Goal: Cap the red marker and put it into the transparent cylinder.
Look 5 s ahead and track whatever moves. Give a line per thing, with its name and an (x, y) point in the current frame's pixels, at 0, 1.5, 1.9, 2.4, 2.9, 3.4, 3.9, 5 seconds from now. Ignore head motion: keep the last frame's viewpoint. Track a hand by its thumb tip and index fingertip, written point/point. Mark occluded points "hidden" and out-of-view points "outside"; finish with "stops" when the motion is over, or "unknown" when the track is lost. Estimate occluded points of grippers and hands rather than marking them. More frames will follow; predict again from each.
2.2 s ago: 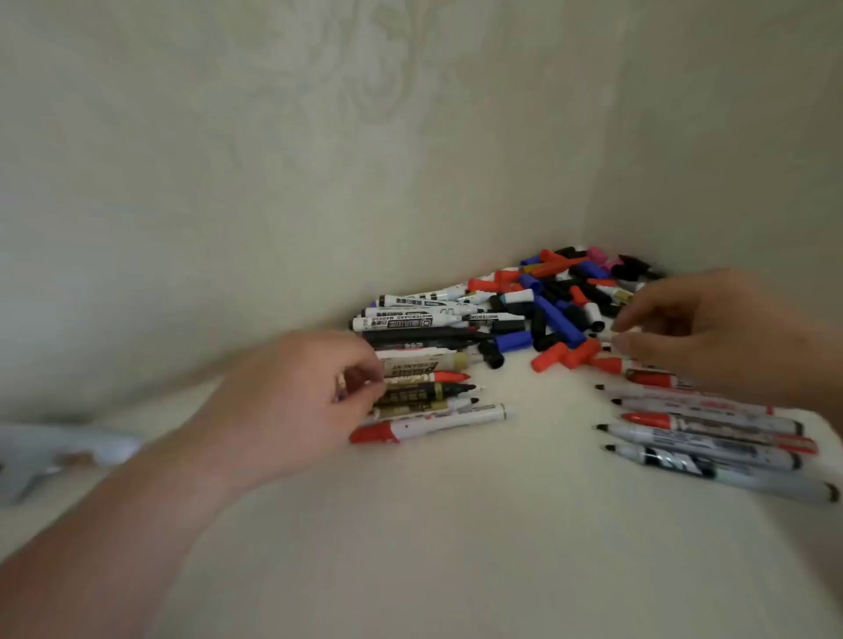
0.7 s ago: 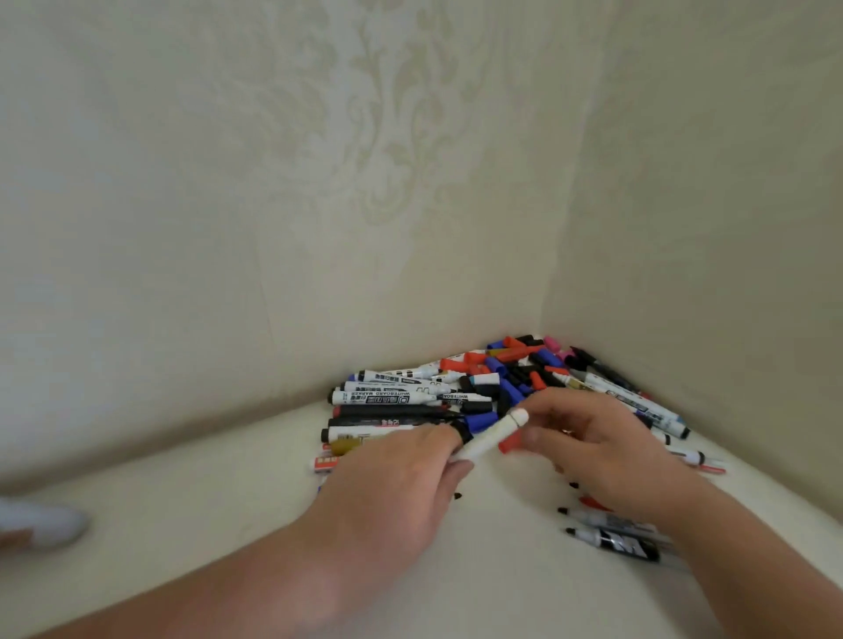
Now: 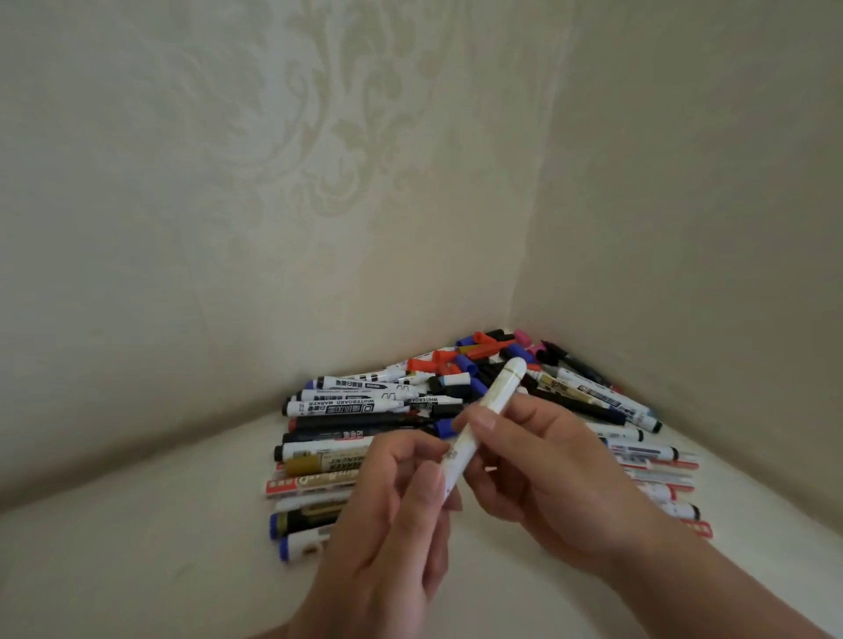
white marker with red cap: (468, 441) (481, 432) (493, 436) (484, 418) (421, 521) (375, 568) hidden (372, 575)
left hand: (445, 484)/(458, 458) (504, 545)/(498, 468) (449, 508)/(473, 478) (423, 471)/(431, 457) (352, 545)/(357, 508) (296, 589)/(290, 582) unknown
right hand: (466, 419)/(456, 442) (454, 407)/(463, 463) (488, 411)/(484, 430) (515, 388)/(521, 401) (464, 532)/(456, 512) (419, 589)/(431, 566) outside outside

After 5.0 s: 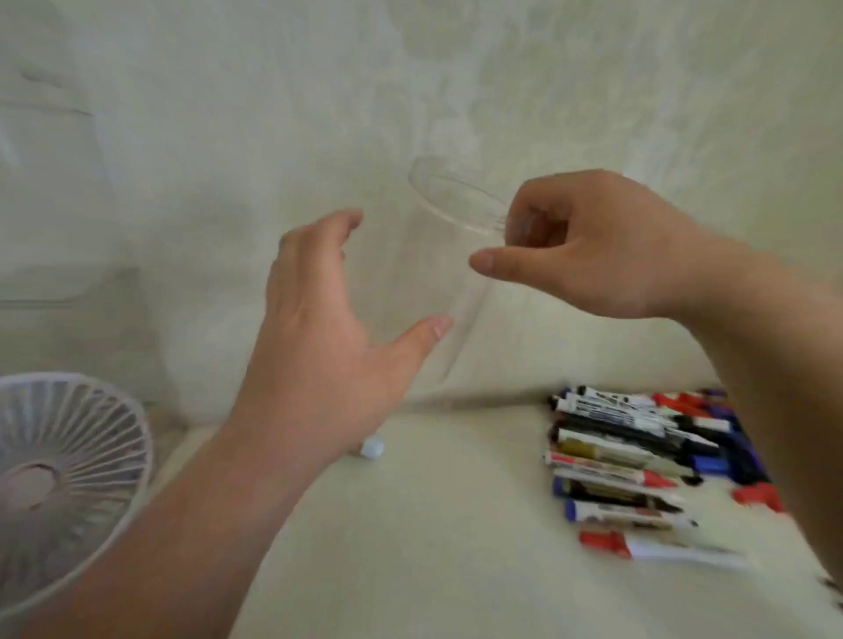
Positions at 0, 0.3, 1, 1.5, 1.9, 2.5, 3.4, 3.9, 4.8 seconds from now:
white marker with red cap: (663, 551) (663, 551) (714, 467) (607, 322) (503, 396) stops
transparent plastic cylinder: (428, 270) (561, 365) (560, 388) (557, 380) (497, 374) (483, 370) stops
white and gold marker with blue end: (630, 515) (630, 515) (630, 515) (630, 515) (620, 625) (604, 552) (612, 580) (710, 514) (643, 365)
left hand: (447, 324)/(359, 218) (620, 366)/(538, 293) (607, 433)/(548, 324) (600, 416)/(530, 319) (547, 382)/(466, 305) (697, 514)/(685, 490) (697, 580)/(668, 570) (816, 504)/outside (702, 357)/(722, 366)
right hand: (468, 256)/(519, 257) (619, 340)/(643, 281) (719, 480)/(674, 433) (610, 298)/(620, 243) (643, 608)/(674, 616) (671, 550)/(671, 536) (824, 522)/(827, 519) outside (781, 461)/(787, 458)

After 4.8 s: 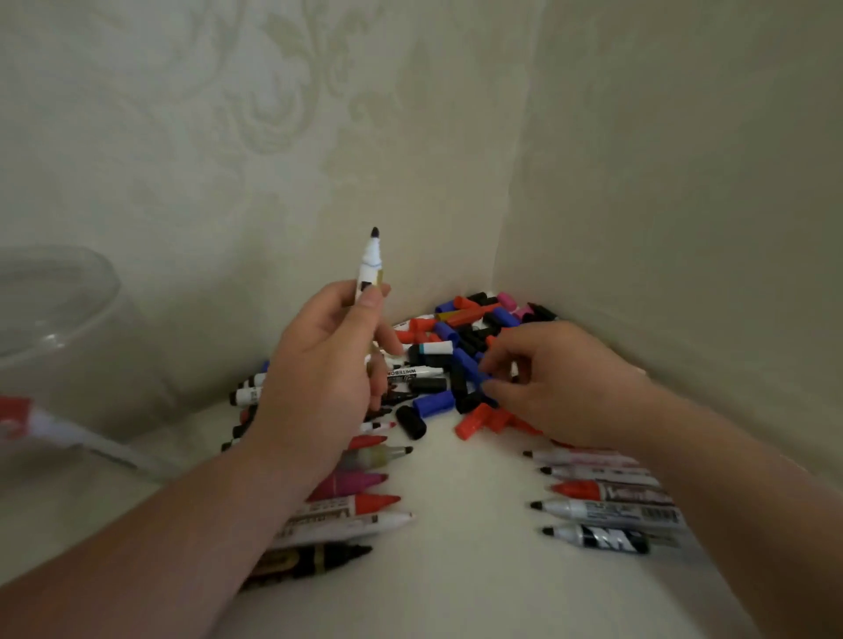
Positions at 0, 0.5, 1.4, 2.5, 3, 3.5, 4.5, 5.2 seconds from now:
white and gold marker with blue end: (367, 296) (382, 329) (426, 389) (444, 385) (441, 405) (448, 388) (442, 411) (438, 407)
blue marker cap: (433, 403) (440, 389) (507, 366) (502, 357) (496, 352) (515, 359) (514, 394) (517, 389)
left hand: (366, 285)/(393, 291) (379, 308)/(410, 324) (463, 394)/(464, 369) (479, 382)/(486, 361) (459, 351)/(467, 410) (478, 389)/(492, 364) (494, 402)/(493, 378) (481, 401)/(484, 386)
right hand: (481, 378)/(482, 376) (430, 389)/(441, 388) (505, 379)/(484, 359) (509, 365)/(488, 358) (517, 327)/(510, 355) (532, 363)/(517, 354) (512, 396)/(501, 393) (503, 393)/(495, 378)

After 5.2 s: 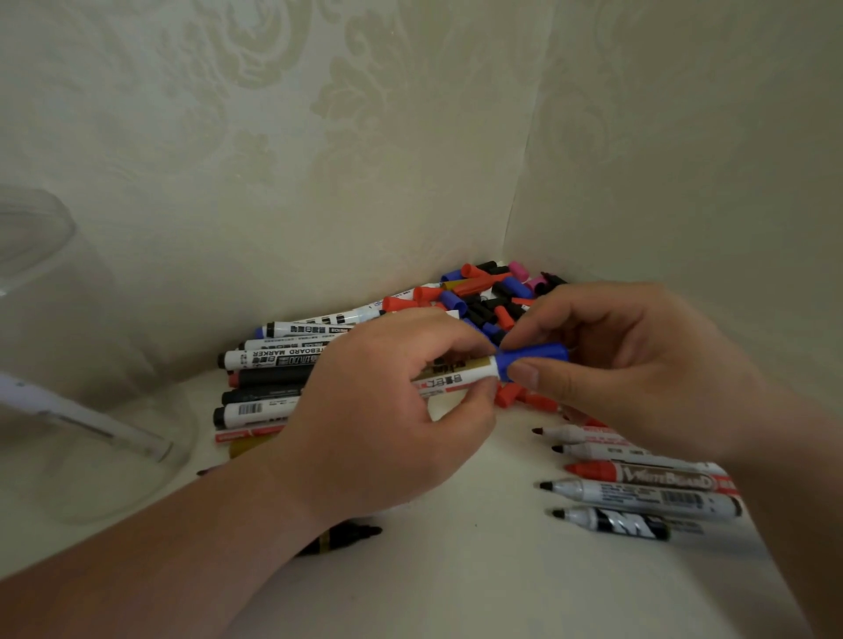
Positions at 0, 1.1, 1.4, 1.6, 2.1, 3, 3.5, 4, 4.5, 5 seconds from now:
white and gold marker with blue end: (441, 378) (439, 346) (439, 355) (447, 369) (478, 395) (459, 426) stops
blue marker cap: (531, 360) (540, 317) (558, 299) (518, 335) (555, 370) (480, 501) stops
white marker with black and green label: (652, 526) (652, 526) (652, 526) (652, 526) (652, 526) (652, 526) (652, 526) (657, 534) (526, 412) (353, 303)
left hand: (490, 372)/(494, 356) (482, 330)/(494, 335) (490, 337)/(499, 334) (504, 366)/(498, 347) (489, 387)/(499, 326) (297, 637)/(278, 591) outside/(444, 610) (699, 539)/(672, 531) (542, 414)/(579, 417) (344, 240)/(370, 264)
right hand: (516, 362)/(506, 346) (542, 326)/(549, 311) (547, 303)/(569, 290) (520, 335)/(519, 329) (511, 407)/(519, 418) (578, 318)/(595, 331) (569, 293)/(572, 304) (622, 272)/(625, 282) (570, 339)/(559, 337) (431, 414)/(488, 417)

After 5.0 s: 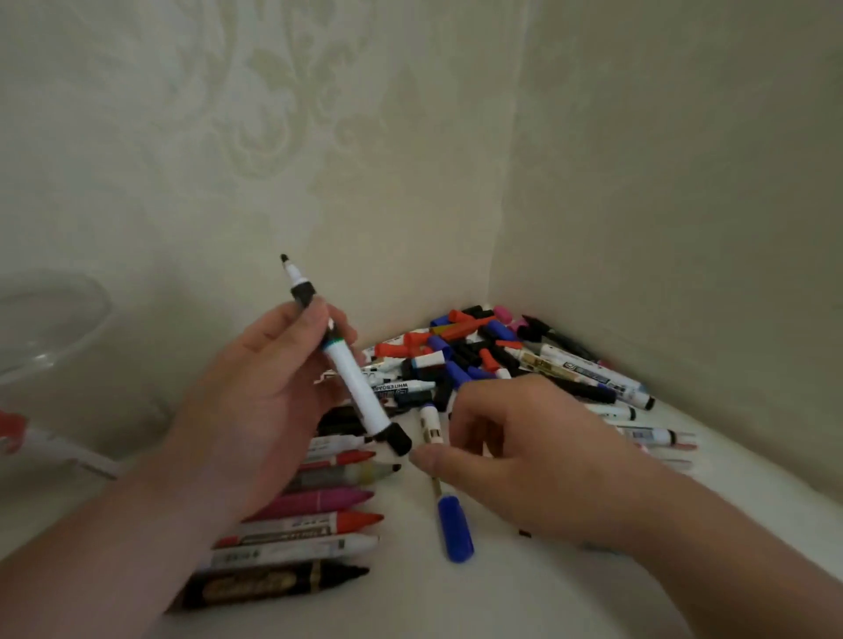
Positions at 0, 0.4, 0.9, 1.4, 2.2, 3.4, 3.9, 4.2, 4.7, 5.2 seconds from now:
white and gold marker with blue end: (440, 468) (437, 491) (442, 505) (442, 505) (433, 465) (273, 619) outside outside stops
blue marker cap: (454, 528) (463, 595) (460, 582) (460, 582) (477, 583) (334, 593) (352, 600) stops
white marker with black and green label: (342, 356) (348, 358) (371, 365) (466, 418) (564, 375) hidden hidden hidden hidden hidden
red whiteboard marker: (632, 525) (632, 525) (632, 525) (632, 525) (632, 525) (632, 525) (632, 525) (632, 525) (634, 494) (516, 422)
white whiteboard marker with black tip: (618, 543) (618, 543) (618, 543) (618, 543) (618, 543) (618, 543) (618, 543) (662, 615) (638, 595) (622, 531)
left hand: (331, 307)/(354, 325) (349, 334)/(388, 339) (382, 368)/(388, 358) (522, 424)/(479, 376) (432, 576)/(484, 583) (281, 618)/(304, 570) outside/(347, 576) outside outside outside/(641, 599)
right hand: (407, 455)/(461, 456) (421, 508)/(442, 503) (499, 407)/(532, 413) (504, 447)/(504, 420) (606, 382)/(582, 369) (542, 526)/(552, 482) (555, 496)/(585, 471) (602, 516)/(609, 495) (632, 509)/(638, 493) (494, 427)/(513, 417)

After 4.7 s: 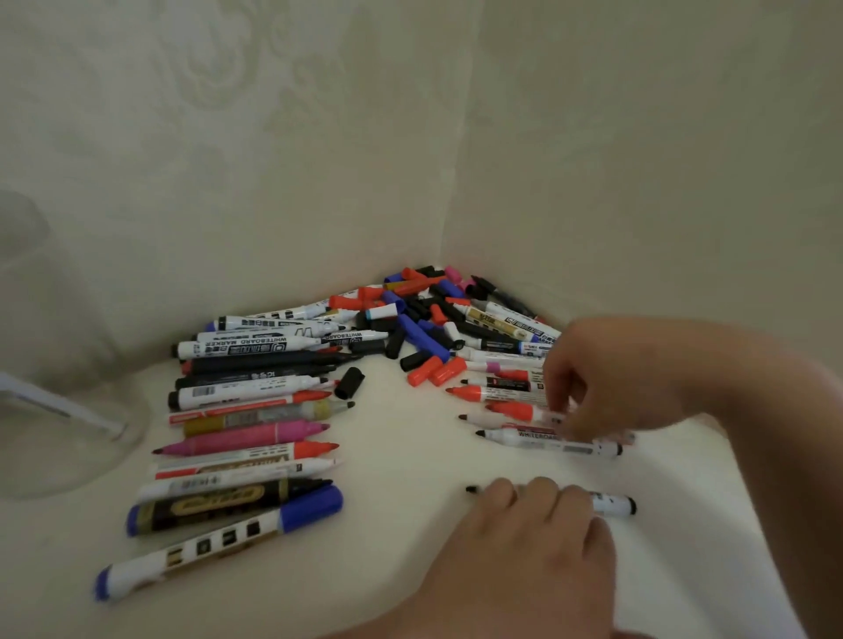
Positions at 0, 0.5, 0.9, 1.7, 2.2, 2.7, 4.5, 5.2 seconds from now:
red whiteboard marker: (556, 420) (462, 363) (457, 321) (332, 305) (343, 315) (378, 340) (375, 355) (376, 363)
red whiteboard marker: (545, 408) (545, 408) (545, 408) (545, 408) (549, 416) (435, 339) (395, 343) (396, 357)
white whiteboard marker with black tip: (553, 498) (544, 446) (536, 448) (529, 466) (529, 466) (529, 466) (528, 489) (539, 449)
white marker with dark tip: (548, 441) (548, 441) (548, 441) (548, 441) (548, 441) (548, 441) (536, 472) (546, 435)
white marker with red print: (520, 422) (520, 422) (520, 422) (520, 422) (520, 422) (520, 422) (521, 454) (528, 418)
white marker with red nose: (511, 395) (511, 395) (511, 395) (511, 395) (511, 395) (511, 395) (513, 438) (516, 402)
left hand: (599, 589)/(571, 565) (611, 562)/(555, 500) (546, 479)/(522, 467) (338, 315)/(359, 307) (343, 326)/(379, 311) (383, 349)/(409, 332) (390, 363)/(403, 324) (396, 373)/(409, 335)
right hand: (553, 428)/(558, 415) (441, 364)/(458, 355) (455, 327)/(466, 329) (534, 412)/(536, 398) (518, 415)/(528, 404) (425, 332)/(426, 324) (556, 512)/(559, 468) (583, 386)/(572, 383)

